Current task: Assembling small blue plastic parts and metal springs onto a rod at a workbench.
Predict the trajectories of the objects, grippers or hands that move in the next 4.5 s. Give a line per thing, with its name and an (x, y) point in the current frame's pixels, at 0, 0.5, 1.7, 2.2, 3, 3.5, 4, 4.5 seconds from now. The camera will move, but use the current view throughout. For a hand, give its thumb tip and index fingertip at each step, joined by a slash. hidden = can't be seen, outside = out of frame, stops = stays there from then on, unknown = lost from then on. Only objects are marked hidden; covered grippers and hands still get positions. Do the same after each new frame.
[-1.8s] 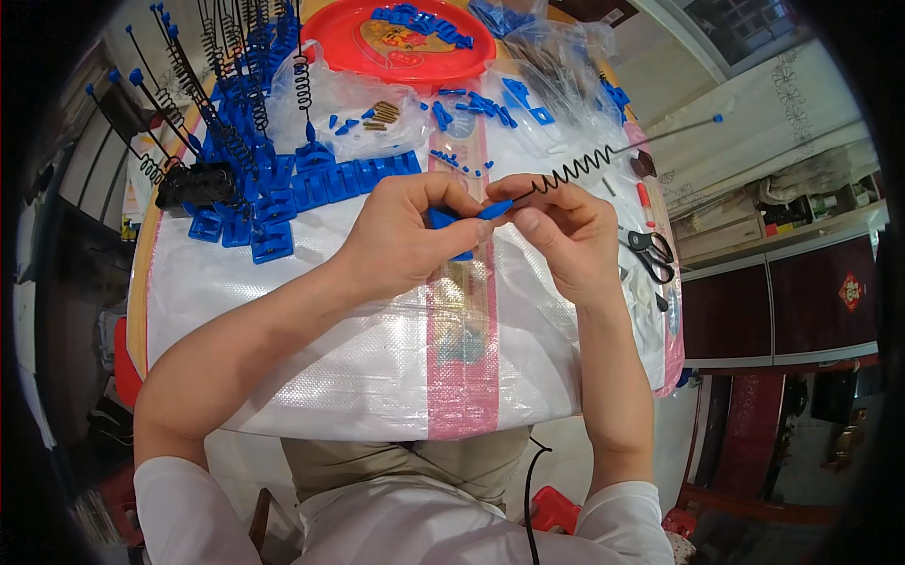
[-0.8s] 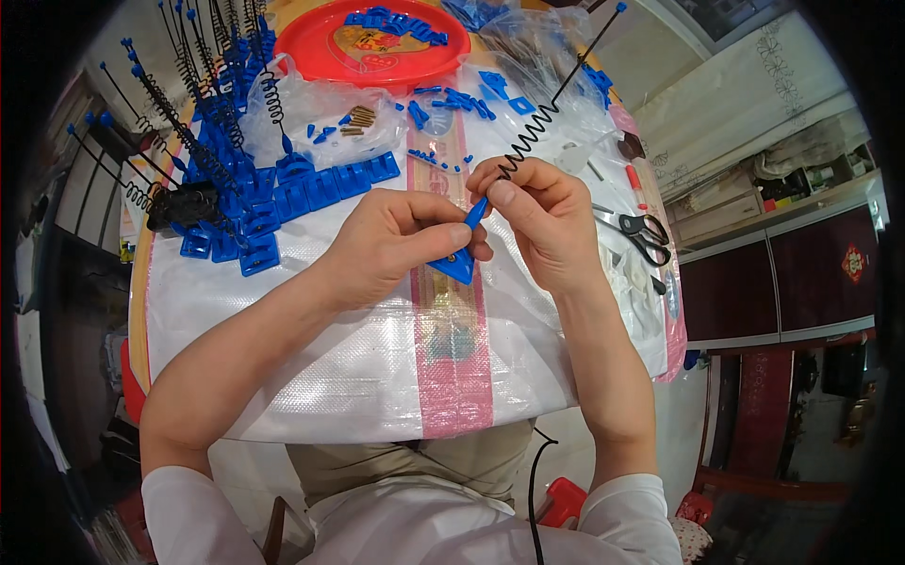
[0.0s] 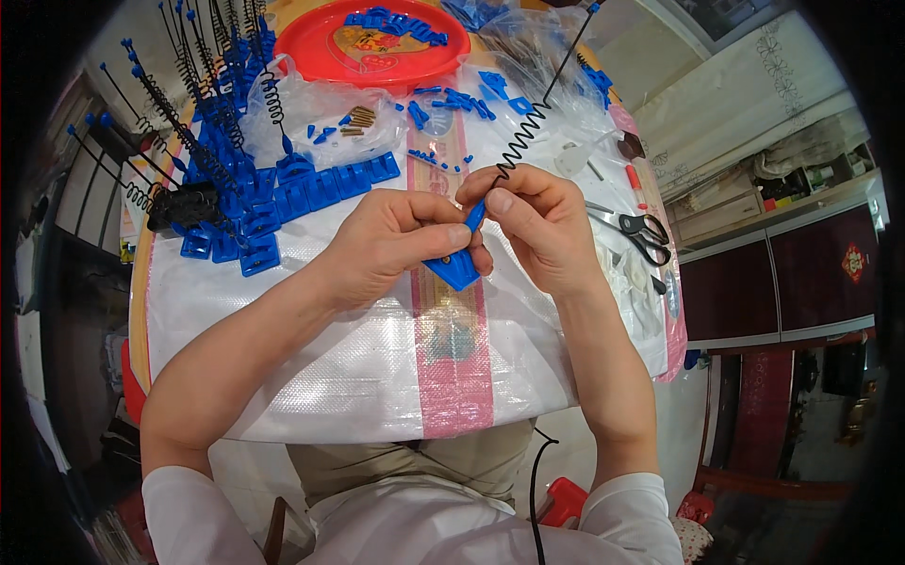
black coiled spring rod with blue plastic base: (519, 144) (522, 144) (523, 141) (528, 141) (551, 176) (552, 184) stops
left hand: (464, 233)/(478, 235) (465, 233)/(480, 234) (462, 229)/(476, 234) (460, 226)/(475, 231) (457, 233)/(453, 220) stops
right hand: (492, 197)/(472, 188) (488, 198)/(471, 191) (486, 201)/(468, 197) (486, 202)/(471, 195) (491, 221)/(482, 190) stops

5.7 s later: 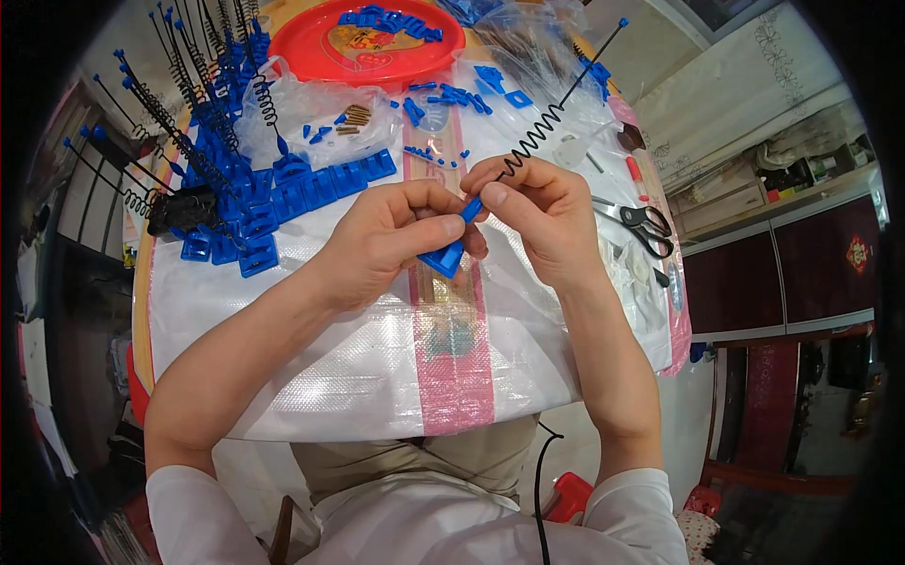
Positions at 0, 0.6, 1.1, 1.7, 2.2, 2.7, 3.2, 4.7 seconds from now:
right hand: (486, 189)/(477, 185) (484, 195)/(468, 188) (481, 200)/(469, 194) (479, 207)/(471, 199) (477, 208)/(467, 200) (477, 208)/(467, 203) (500, 195)/(488, 171) (511, 163)/(497, 150)

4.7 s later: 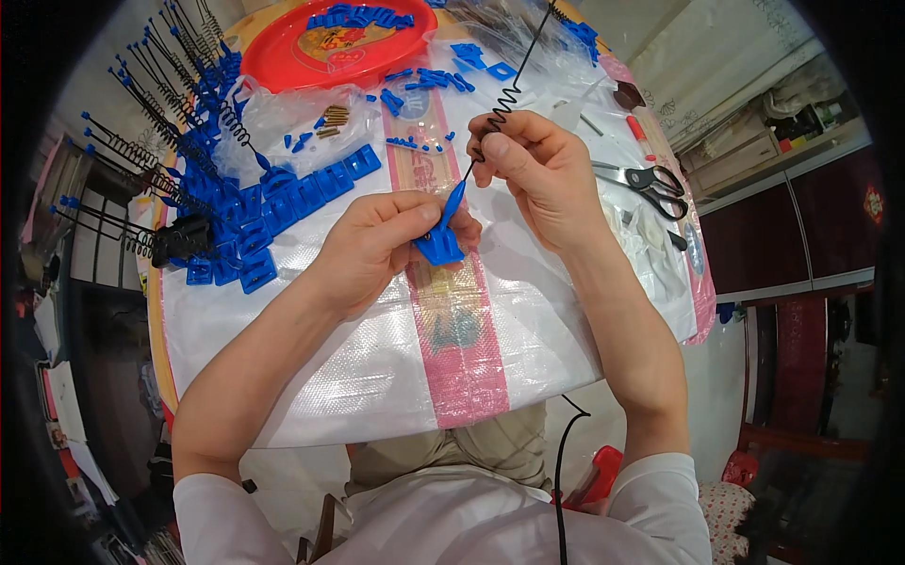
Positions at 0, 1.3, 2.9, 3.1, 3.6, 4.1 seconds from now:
black coiled spring rod with blue plastic base: (495, 123) (476, 127) (493, 132) (490, 133) (476, 131) (473, 134)
left hand: (435, 207)/(464, 213) (439, 217)/(441, 209) (439, 210)/(442, 199) (439, 210)/(442, 206) stops
right hand: (489, 140)/(474, 128) (464, 164)/(459, 160) (455, 179)/(453, 177) (451, 186)/(449, 181) (446, 189)/(441, 187) (443, 192)/(438, 186)

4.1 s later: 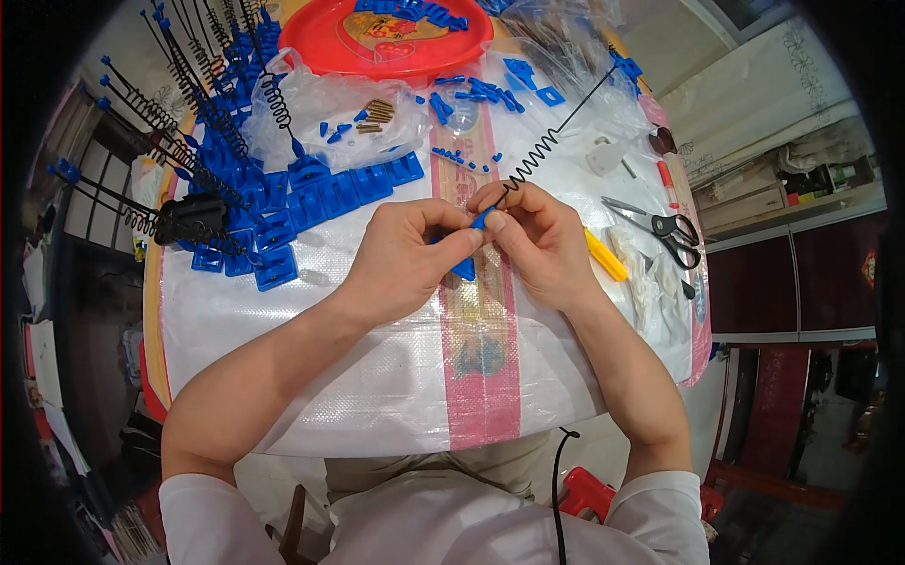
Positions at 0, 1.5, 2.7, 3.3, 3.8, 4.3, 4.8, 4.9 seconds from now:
black coiled spring rod with blue plastic base: (529, 164) (506, 177) (474, 182) (482, 192) (479, 202) (483, 210) (471, 205) (473, 205)
left hand: (477, 236)/(481, 237) (461, 233)/(470, 216) (431, 232)/(442, 217) (433, 242)/(443, 215) (432, 243)/(443, 218) stops
right hand: (489, 218)/(483, 210) (489, 222)/(497, 207) (462, 227)/(469, 208) (463, 231)/(461, 209) (462, 235)/(461, 215) stops

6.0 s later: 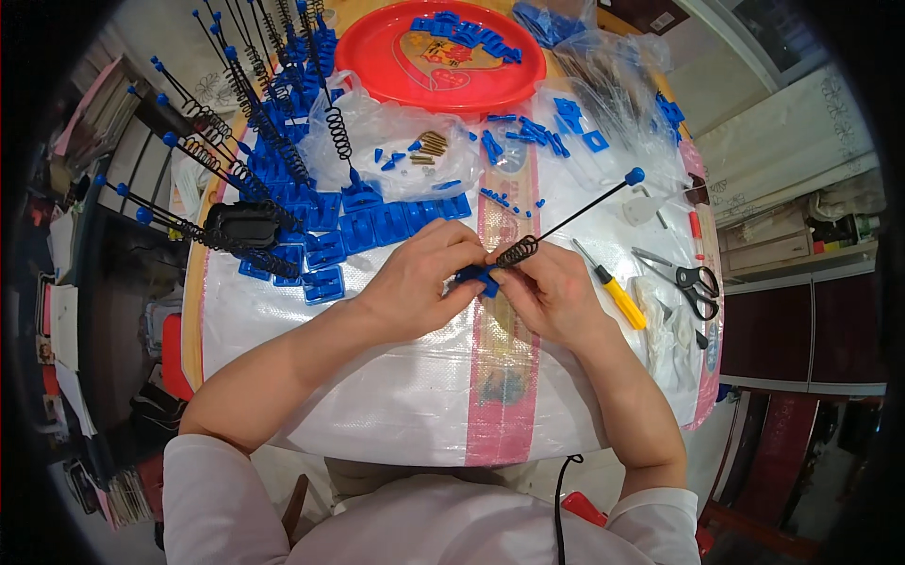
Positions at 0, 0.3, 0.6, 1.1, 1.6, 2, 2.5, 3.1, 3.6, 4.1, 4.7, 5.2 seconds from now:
black coiled spring rod with blue plastic base: (518, 251) (518, 252) (519, 252) (525, 251) (525, 249) (526, 249) (526, 249) (526, 249) (522, 248) (519, 239) (517, 203) (514, 183)
left hand: (471, 288)/(486, 261) (471, 288)/(486, 261) (472, 287)/(485, 262) (473, 287)/(486, 260) (472, 286)/(486, 259) (473, 286)/(486, 259) (472, 286)/(485, 258) (473, 287)/(486, 258) (473, 286)/(483, 261) (475, 287)/(485, 261) (474, 282)/(479, 253) (488, 281)/(482, 260)
right hand: (498, 280)/(499, 261) (497, 278)/(499, 262) (498, 279)/(499, 262) (501, 278)/(500, 262) (499, 278)/(501, 262) (499, 277)/(501, 262) (499, 278)/(501, 262) (500, 278)/(501, 262) (497, 278)/(500, 260) (514, 288)/(515, 247) (492, 295)/(502, 265) (497, 300)/(502, 272)

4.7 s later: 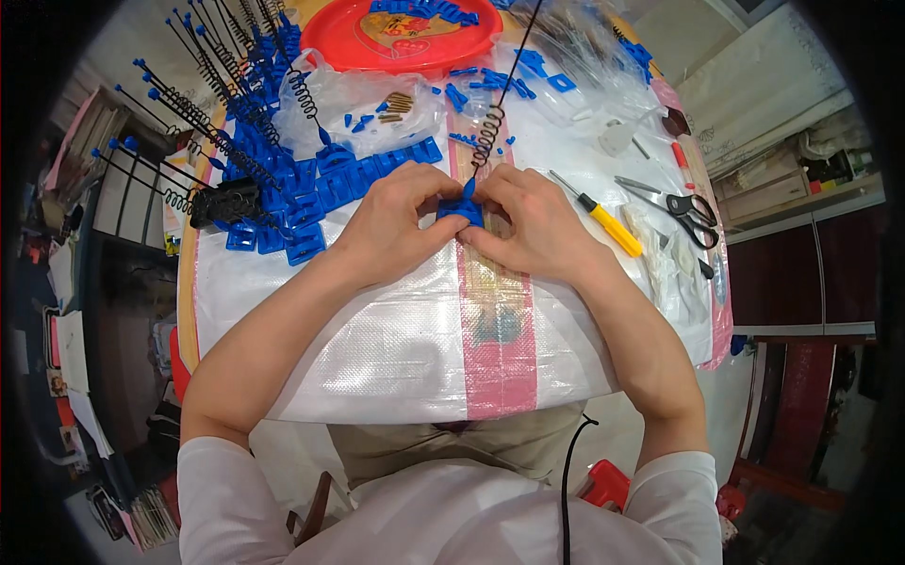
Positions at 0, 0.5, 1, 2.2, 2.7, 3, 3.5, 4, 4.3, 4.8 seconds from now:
black coiled spring rod with blue plastic base: (485, 140) (477, 118) (479, 110) (487, 113) (452, 101) (443, 101) (443, 103) (456, 108) (460, 109) (483, 128)
left hand: (454, 223)/(455, 194) (466, 216)/(459, 200) (468, 204)/(467, 194) (458, 201)/(457, 200) (452, 196)/(462, 189) (455, 200)/(467, 193) (456, 203)/(473, 194) (453, 208)/(470, 200) (454, 207)/(467, 201) (466, 217)/(473, 206)
right hand: (474, 233)/(480, 204) (477, 233)/(480, 207) (480, 233)/(481, 206) (483, 229)/(473, 198) (493, 201)/(495, 194) (495, 214)/(493, 206) (485, 227)/(491, 210) (471, 243)/(491, 217) (466, 247)/(491, 219) (502, 192)/(507, 180)

